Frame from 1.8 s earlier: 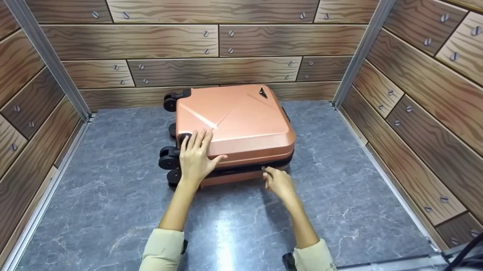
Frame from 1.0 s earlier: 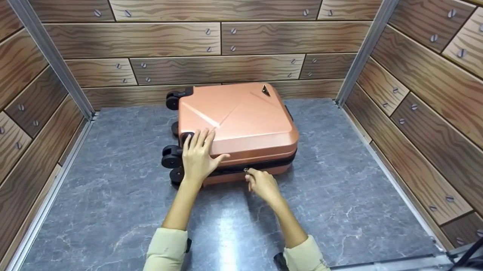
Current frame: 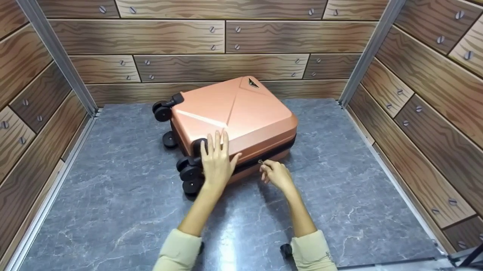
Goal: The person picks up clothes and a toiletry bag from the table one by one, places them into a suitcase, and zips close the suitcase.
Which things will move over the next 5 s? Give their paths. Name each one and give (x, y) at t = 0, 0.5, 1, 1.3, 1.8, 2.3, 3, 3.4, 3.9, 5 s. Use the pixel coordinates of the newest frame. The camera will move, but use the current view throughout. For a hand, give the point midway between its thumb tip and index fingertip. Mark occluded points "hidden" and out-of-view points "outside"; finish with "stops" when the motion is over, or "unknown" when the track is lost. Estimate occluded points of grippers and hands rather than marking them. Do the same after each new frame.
right hand: (267, 171) (267, 172) (265, 172) (262, 173) (257, 175) (252, 178) (247, 182) (237, 185) (235, 187) (275, 178)

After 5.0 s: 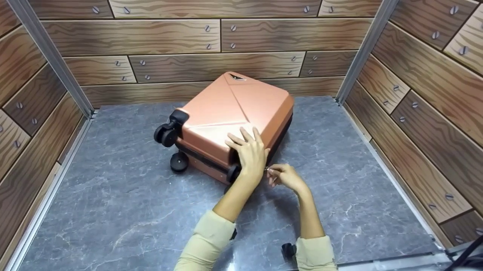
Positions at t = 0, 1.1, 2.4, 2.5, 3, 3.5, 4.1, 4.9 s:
left hand: (268, 142) (233, 148) (252, 151) (252, 152) (252, 153) (254, 150) (255, 149) (262, 145)
right hand: (273, 177) (274, 176) (286, 160) (286, 161) (285, 160) (286, 160) (287, 163) (293, 162)

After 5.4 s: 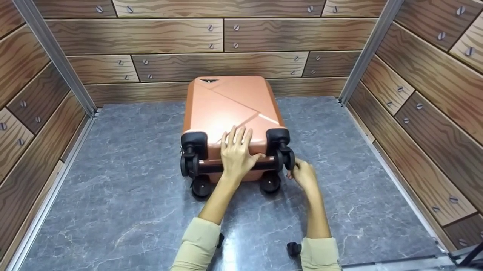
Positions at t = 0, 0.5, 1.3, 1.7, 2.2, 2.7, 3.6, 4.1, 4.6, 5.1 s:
left hand: (265, 146) (265, 146) (254, 147) (248, 146) (248, 145) (248, 145) (248, 147) (248, 147) (247, 147) (243, 150)
right hand: (295, 168) (293, 176) (284, 178) (284, 179) (273, 180) (260, 179) (254, 182) (261, 172) (257, 147) unknown

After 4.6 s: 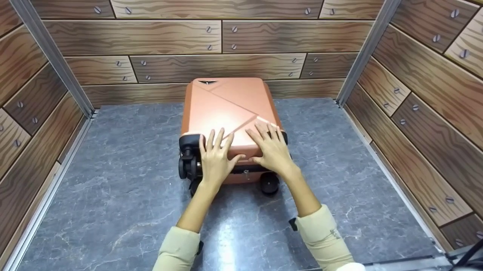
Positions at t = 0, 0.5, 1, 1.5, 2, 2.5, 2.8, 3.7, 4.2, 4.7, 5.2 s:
left hand: (246, 148) (241, 151) (242, 178) (257, 180) (260, 178) (258, 180) (258, 179) (252, 180) (252, 181) (250, 181) (235, 182)

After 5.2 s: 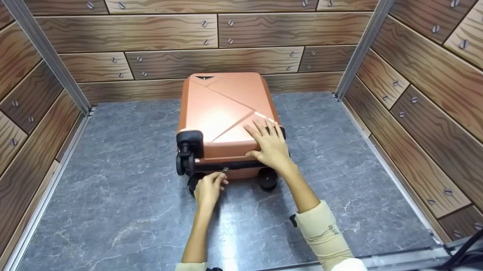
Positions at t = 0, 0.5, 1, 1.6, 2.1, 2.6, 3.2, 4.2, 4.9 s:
left hand: (234, 177) (227, 177) (222, 177) (212, 178) (202, 181) (196, 180) (189, 176) (185, 167) (184, 165)

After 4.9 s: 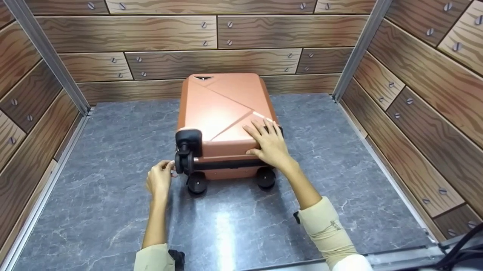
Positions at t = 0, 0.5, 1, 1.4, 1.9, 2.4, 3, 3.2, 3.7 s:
left hand: (183, 164) (182, 162) (182, 158) (182, 153) (183, 155) (180, 155) (177, 127) (214, 119) unknown

